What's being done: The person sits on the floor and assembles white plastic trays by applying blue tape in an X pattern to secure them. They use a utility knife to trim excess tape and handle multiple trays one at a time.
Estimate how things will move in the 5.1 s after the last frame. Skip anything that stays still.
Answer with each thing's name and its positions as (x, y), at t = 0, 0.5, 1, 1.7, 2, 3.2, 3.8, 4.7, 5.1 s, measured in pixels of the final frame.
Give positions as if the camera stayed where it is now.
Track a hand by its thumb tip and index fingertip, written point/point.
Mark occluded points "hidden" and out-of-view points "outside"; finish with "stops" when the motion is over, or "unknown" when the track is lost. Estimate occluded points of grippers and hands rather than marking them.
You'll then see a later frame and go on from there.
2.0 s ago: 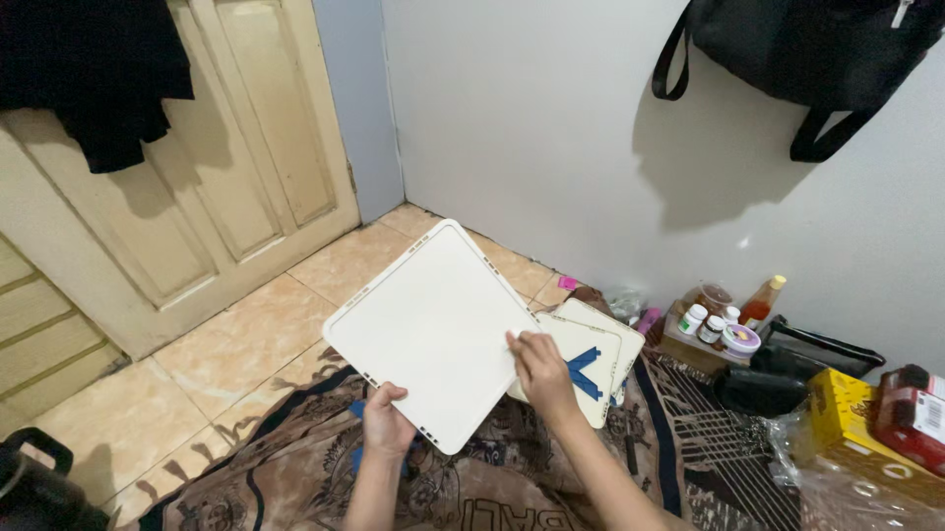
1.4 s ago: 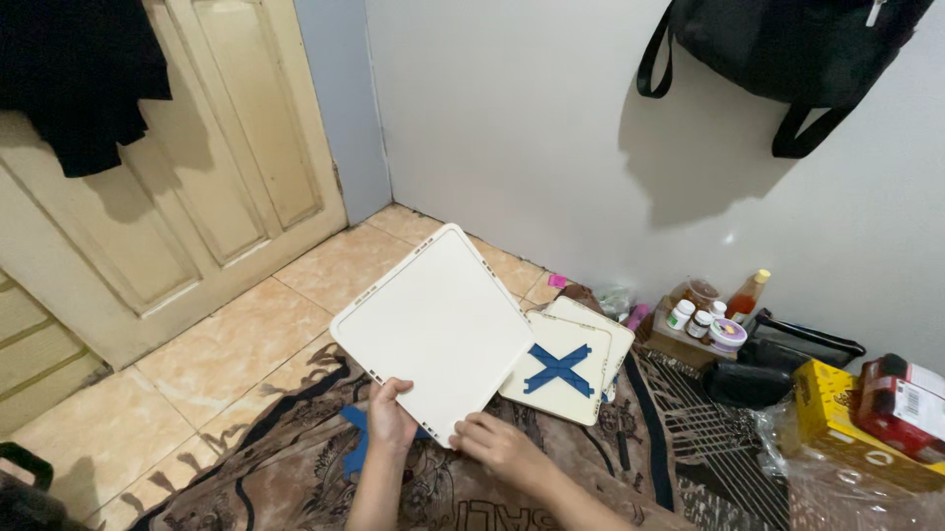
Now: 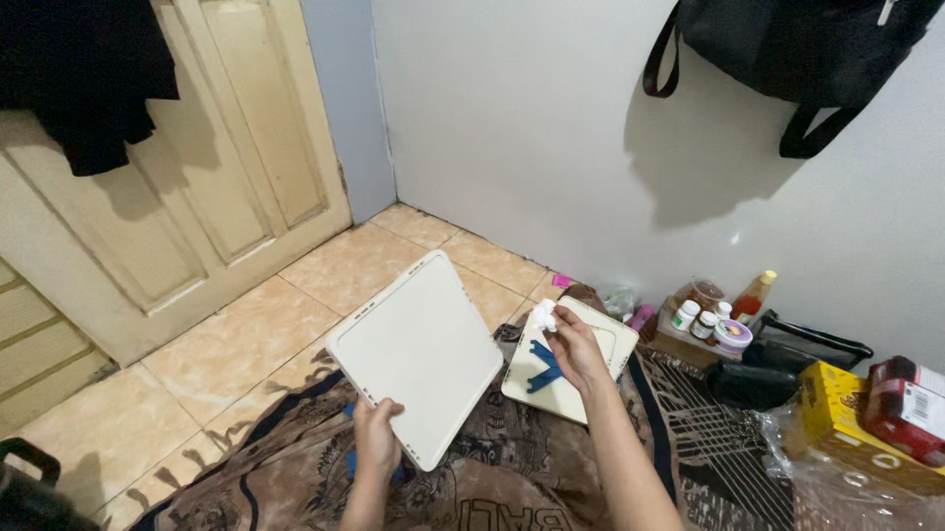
white square plastic tray: (415, 357) (376, 373) (390, 360) (385, 358) (378, 350) (423, 336) (487, 374) (487, 388) (540, 403)
crumpled white tissue: (543, 314) hidden hidden hidden hidden hidden (417, 336) (543, 333) (573, 386)
left hand: (398, 408)/(396, 383) (352, 412)/(343, 388) (336, 393)/(342, 381) (329, 400)/(351, 375) (318, 400)/(341, 373) (356, 377)/(388, 356) (450, 397)/(450, 376) (460, 413)/(460, 395) (517, 426)/(518, 415)
right hand: (556, 321)/(552, 313) (492, 380)/(486, 385) (478, 375)/(474, 365) (535, 433)/(538, 408) (551, 447)/(548, 422) (436, 438)/(421, 421) (419, 361)/(415, 352) (543, 346)/(547, 339) (575, 402)/(576, 394)

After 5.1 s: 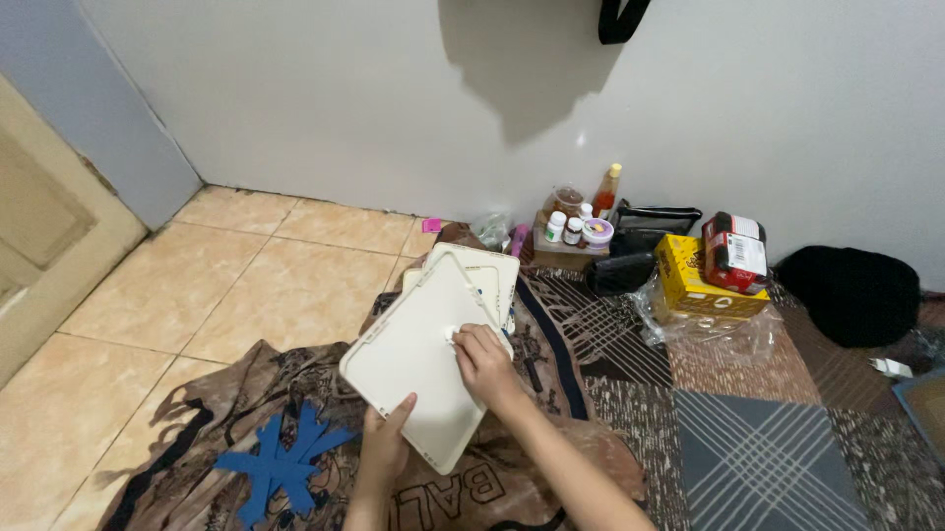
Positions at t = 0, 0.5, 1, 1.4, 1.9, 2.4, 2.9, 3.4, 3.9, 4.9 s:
white square plastic tray: (427, 360) (351, 320) (282, 318) (119, 390) outside (25, 517) (335, 389) (394, 364) (406, 414) (408, 424)
crumpled white tissue: (450, 335) (431, 342) (409, 365) (392, 384) (421, 387) (421, 387) hidden hidden hidden hidden
blue X-shaped plastic piece: hidden hidden hidden hidden (298, 451) (328, 390) (431, 302) (507, 270) (483, 272) (398, 289)
left hand: (409, 393)/(409, 379) (337, 365)/(325, 341) (274, 378)/(260, 355) (138, 454)/(138, 445) outside outside (327, 451)/(353, 403) (402, 456)/(389, 369) (313, 381)/(320, 376) (312, 368)/(308, 355)
right hand: (458, 347)/(458, 339) (431, 354)/(433, 352) (371, 395)/(361, 398) (392, 364)/(393, 357) (301, 468)/(300, 437) (335, 403)/(341, 402) (420, 329)/(411, 346) (463, 314)/(481, 312) (469, 298)/(461, 313) (439, 294)/(430, 293)

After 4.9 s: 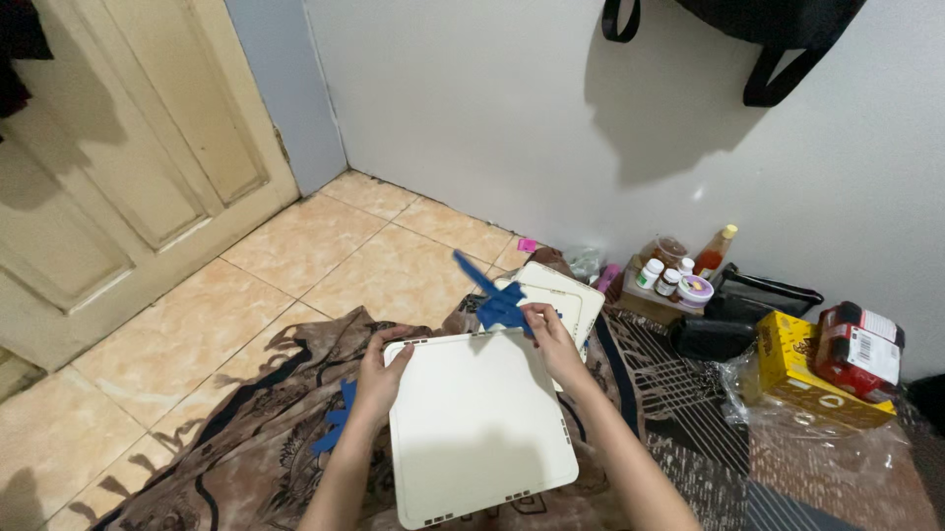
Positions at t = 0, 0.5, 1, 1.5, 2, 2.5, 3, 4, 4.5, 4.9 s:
white square plastic tray: (477, 425) (480, 432) (490, 425) (493, 440) (491, 444) (491, 440) (482, 398) (478, 398) (457, 405) (424, 390)
blue X-shaped plastic piece: (499, 298) (468, 352) (511, 310) (484, 314) (473, 317) (467, 321) (425, 296) (428, 286) stops
black-handled screwdriver: hidden hidden hidden hidden hidden hidden hidden (438, 319) (417, 320) (420, 328)
left hand: (409, 346)/(408, 334) (425, 358)/(423, 338) (411, 352)/(420, 347) (415, 354)/(432, 354) (412, 350)/(432, 349) (421, 357)/(425, 350) (400, 342)/(404, 336) (392, 339)/(394, 333) (386, 342)/(374, 332) (377, 339)/(374, 333)
right hand: (536, 313)/(526, 310) (478, 382)/(502, 337) (485, 329)/(490, 309) (468, 334)/(474, 337) (457, 337)/(459, 337) (464, 349)/(466, 319) (594, 372)/(610, 372) (456, 329)/(455, 313) (422, 330)/(416, 314) (426, 339)/(419, 321)

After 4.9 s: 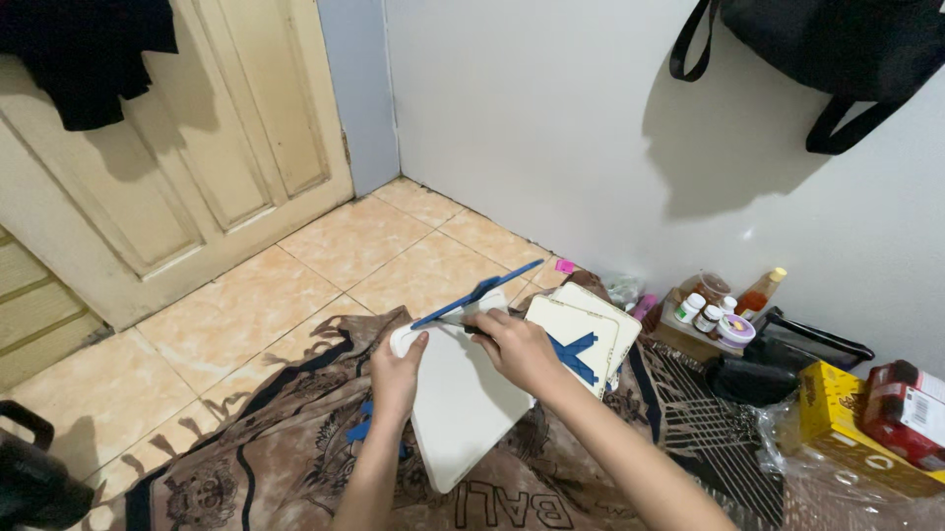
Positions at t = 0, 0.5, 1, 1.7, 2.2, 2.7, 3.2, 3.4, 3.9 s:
white square plastic tray: (462, 391) (437, 378) (442, 385) (489, 399) (489, 404) (487, 399) (476, 381) (455, 372) (474, 415)
blue X-shaped plastic piece: (477, 294) (500, 319) (497, 333) (464, 287) (467, 291) (461, 284) (447, 280) (434, 280) (465, 332)
black-handled screwdriver: (470, 329) (475, 343) (475, 353) hidden hidden hidden hidden (455, 325) (519, 364)
left hand: (424, 335)/(420, 330) (426, 340)/(421, 321) (430, 345)/(425, 324) (424, 336)/(424, 331) (428, 343)/(422, 332) (423, 338)/(418, 331) (414, 331)/(410, 326) (398, 327)/(398, 322) (426, 356)/(433, 360)
right hand: (474, 340)/(469, 322) (485, 355)/(475, 334) (479, 366)/(474, 348) (455, 330)/(443, 314) (446, 336)/(439, 327) (444, 336)/(434, 324) (439, 330)/(433, 316) (459, 335)/(459, 316) (527, 374)/(530, 361)

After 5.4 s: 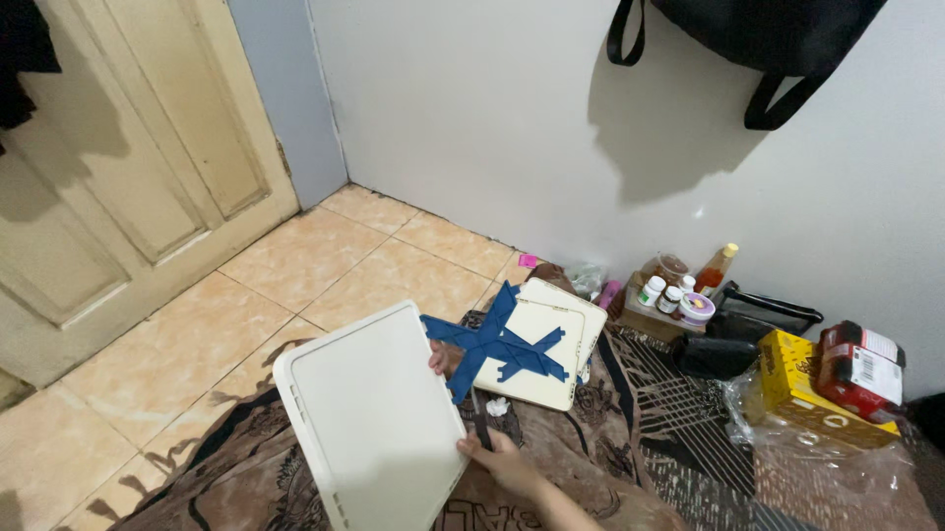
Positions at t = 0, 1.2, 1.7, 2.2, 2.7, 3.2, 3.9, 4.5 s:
white square plastic tray: (378, 420) (408, 406) (400, 408) (394, 411) (387, 416) (384, 407) (392, 419) (377, 417)
blue X-shaped plastic piece: (481, 341) (494, 324) (493, 336) (483, 332) (478, 344) (480, 337) (474, 336) (470, 336)
black-handled screwdriver: (481, 425) (515, 406) (474, 346) hidden hidden hidden hidden hidden
left hand: (413, 355)/(434, 352) (438, 290)/(414, 304) (438, 297)/(426, 304) (432, 294)/(431, 296) (443, 296)/(421, 304) (442, 286)/(414, 302) (438, 304)/(414, 316) (420, 297)/(401, 308)
right hand: (461, 442)/(477, 449) (492, 412)/(501, 416) (488, 363)/(493, 349) (491, 342)/(486, 319) (493, 341)/(484, 318) (489, 339)/(482, 312) (470, 349)/(471, 334) (485, 351)/(479, 328)

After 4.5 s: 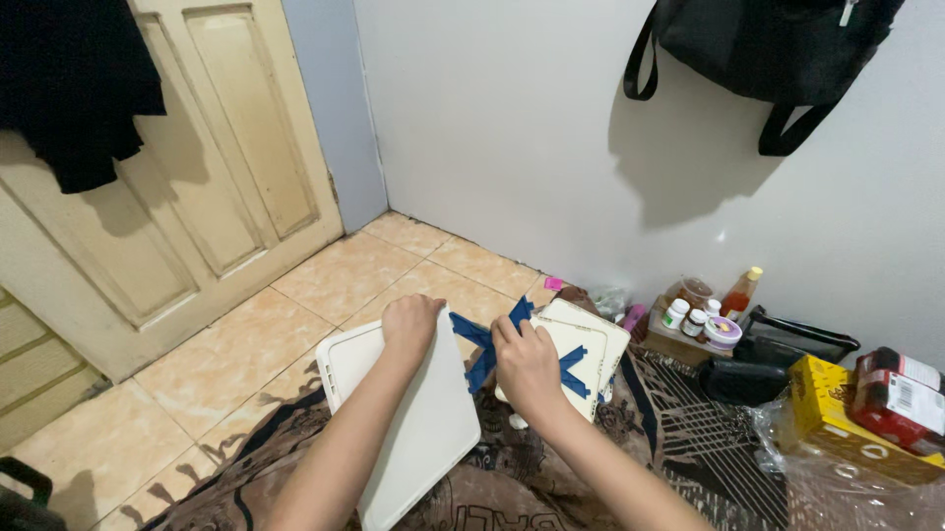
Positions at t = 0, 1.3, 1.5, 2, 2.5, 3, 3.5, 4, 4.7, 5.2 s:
white square plastic tray: (403, 413) (513, 357) (492, 354) (510, 351) (463, 321) (459, 330) (449, 332) (493, 375) (439, 333) (448, 330)
blue X-shaped plastic piece: (492, 341) (483, 406) (477, 414) (503, 421) (499, 381) (496, 385) (496, 385) (392, 391) (455, 400) (472, 398)
black-handled screwdriver: hidden (569, 289) (549, 287) (559, 277) (494, 339) (484, 341) (530, 327) (484, 355) (467, 358) (481, 358)
left hand: (446, 303)/(428, 313) (400, 302)/(417, 307) (461, 341)/(462, 328) (482, 373)/(488, 338) (455, 354)/(453, 299) (453, 357)/(452, 301) (447, 363)/(441, 313) (435, 379)/(432, 343) (414, 365)/(409, 315) (429, 364)/(428, 314)
right hand: (504, 350)/(499, 329) (546, 308)/(561, 307) (524, 309)/(543, 305) (531, 304)/(550, 298) (501, 342)/(511, 329) (493, 354)/(488, 338) (532, 336)/(540, 324) (486, 366)/(487, 355) (473, 377)/(467, 350) (489, 375)/(485, 352)

